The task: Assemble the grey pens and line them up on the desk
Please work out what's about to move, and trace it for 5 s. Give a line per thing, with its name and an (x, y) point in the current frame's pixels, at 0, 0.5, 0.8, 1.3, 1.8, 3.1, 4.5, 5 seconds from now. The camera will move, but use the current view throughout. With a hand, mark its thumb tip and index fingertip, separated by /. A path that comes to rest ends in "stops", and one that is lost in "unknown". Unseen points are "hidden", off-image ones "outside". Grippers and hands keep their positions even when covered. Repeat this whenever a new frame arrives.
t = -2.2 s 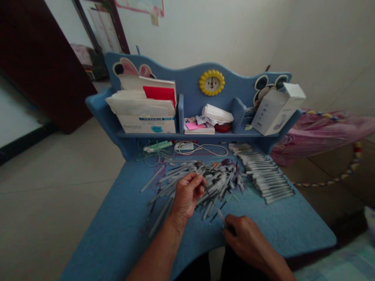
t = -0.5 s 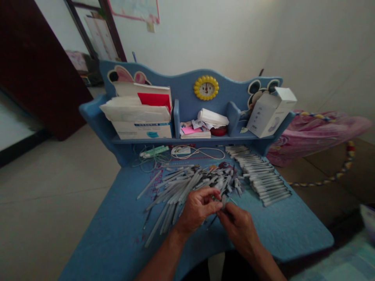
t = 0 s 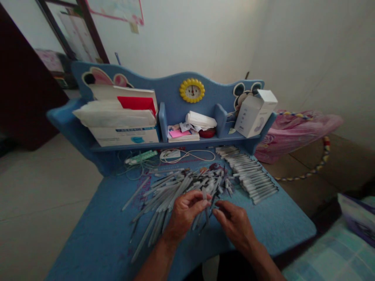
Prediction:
grey pen: (209, 200) (202, 195) (201, 194) (202, 195) (203, 196) (209, 204) (210, 212) (213, 212)
small dark pen tip: hidden hidden hidden hidden hidden (219, 195) (218, 205) (224, 205)
left hand: (208, 202)/(211, 200) (202, 197)/(203, 197) (202, 196)/(202, 195) (202, 197)/(204, 197) (204, 199)/(206, 199) (211, 208)/(213, 207) (213, 215)/(214, 217) (213, 218)/(215, 220)
right hand: (216, 210)/(213, 206) (232, 190)/(230, 191) (231, 191)/(228, 192) (227, 188)/(225, 187) (227, 190)/(225, 188) (221, 197)/(219, 195) (222, 205)/(220, 212) (224, 209)/(224, 211)

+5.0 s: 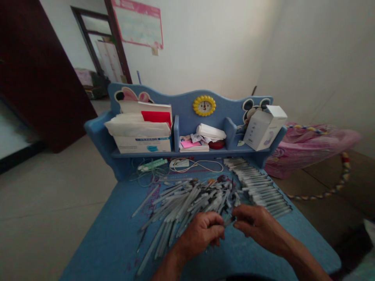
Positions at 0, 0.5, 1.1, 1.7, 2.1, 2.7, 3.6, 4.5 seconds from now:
grey pen: (223, 226) (225, 227) (225, 228) (225, 228) (225, 227) (224, 221) (226, 221) (211, 214)
left hand: (223, 232)/(225, 235) (224, 234)/(226, 237) (224, 234)/(226, 235) (224, 235)/(225, 235) (223, 235)/(224, 234) (223, 231)/(225, 226) (220, 230)/(221, 225) (218, 218)/(217, 216)
right hand: (235, 224)/(234, 225) (233, 220)/(241, 234) (234, 221)/(241, 235) (233, 223)/(240, 233) (231, 219)/(241, 235) (233, 209)/(241, 227) (241, 205)/(248, 223) (240, 202)/(239, 202)

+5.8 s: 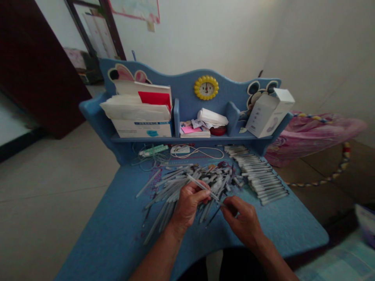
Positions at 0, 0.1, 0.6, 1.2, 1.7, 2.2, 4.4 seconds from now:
grey pen: (204, 189) (206, 189) (205, 193) (205, 193) (202, 189) (211, 221) (273, 180)
left hand: (210, 192)/(209, 190) (211, 193)/(210, 191) (212, 197)/(211, 195) (213, 195)/(208, 197) (210, 189)/(206, 193) (218, 212)/(215, 213) (206, 187)/(204, 196)
right hand: (224, 208)/(224, 210) (224, 207)/(223, 210) (224, 208)/(223, 209) (222, 207)/(221, 211) (215, 209)/(214, 211) (220, 203)/(209, 200) (267, 169)/(264, 170)

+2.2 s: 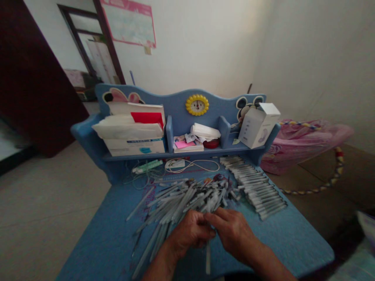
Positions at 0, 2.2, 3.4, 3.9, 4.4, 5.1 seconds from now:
grey pen: (208, 246) (271, 192) hidden hidden hidden hidden
thin black ink refill: hidden hidden hidden (222, 210) (228, 224) (225, 245)
left hand: (215, 235)/(211, 236) (201, 206)/(200, 216) (206, 214)/(204, 222) (208, 214)/(204, 223) (207, 215)/(207, 220) (192, 218)/(192, 221)
right hand: (217, 224)/(205, 220) (264, 180)/(261, 182) unknown

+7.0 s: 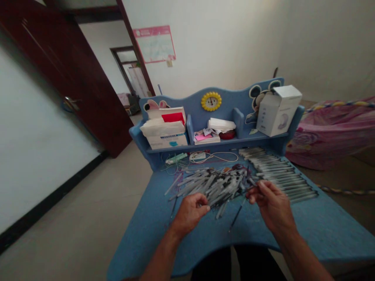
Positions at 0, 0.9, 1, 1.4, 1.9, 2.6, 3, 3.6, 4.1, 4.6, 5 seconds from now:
grey pen barrel: (199, 205) (204, 218) (205, 219) (213, 224) (215, 231) (203, 225) (203, 224) (201, 229) (204, 230) (204, 232) (207, 233)
thin black ink refill: (248, 190) (241, 194) (241, 195) (237, 202) hidden hidden hidden hidden hidden hidden hidden
small dark pen tip: hidden hidden hidden hidden hidden hidden hidden hidden (222, 207) (216, 211) (216, 214)
left hand: (208, 208)/(208, 208) (211, 224)/(213, 222) (211, 226)/(214, 222) (214, 232)/(216, 230) (220, 233)/(220, 229) (206, 214)/(203, 213) (203, 218)/(203, 216) (204, 222)/(204, 219) (208, 229)/(210, 229) (209, 233)/(210, 236) (210, 236)/(212, 236)
right hand: (259, 185)/(258, 188) (252, 185)/(251, 188) (252, 187)/(250, 188) (246, 194)/(244, 196) (236, 210)/(231, 210) (247, 213)/(247, 219) (250, 202)/(249, 202) (249, 194)/(247, 194) (223, 209)/(223, 206) (217, 213)/(216, 212) (218, 216)/(217, 218)

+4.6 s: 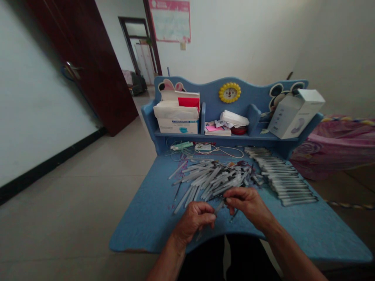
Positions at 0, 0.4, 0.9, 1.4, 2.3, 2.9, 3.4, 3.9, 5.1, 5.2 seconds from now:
grey pen barrel: (211, 216) (213, 218) (214, 219) (215, 222) (216, 222) (218, 222) (218, 221) (220, 222) (223, 226) (221, 220)
small dark pen tip: (224, 198) (225, 201) (227, 206) (228, 211) (230, 211) (230, 212) (230, 212) (231, 211) hidden hidden
left hand: (215, 218)/(215, 221) (216, 221)/(216, 221) (216, 223)/(216, 224) (217, 226)/(216, 224) (218, 228)/(216, 225) (219, 229)/(217, 226) (219, 230)/(217, 226) (221, 229)/(218, 226) (223, 234)/(220, 234) (222, 231)/(218, 232)
right hand: (226, 200)/(224, 199) (226, 203)/(224, 205) (227, 209)/(225, 208) (229, 211)/(231, 217) (228, 210)/(232, 216) (228, 209)/(233, 218) (229, 205)/(238, 221) (229, 206)/(236, 220) stops

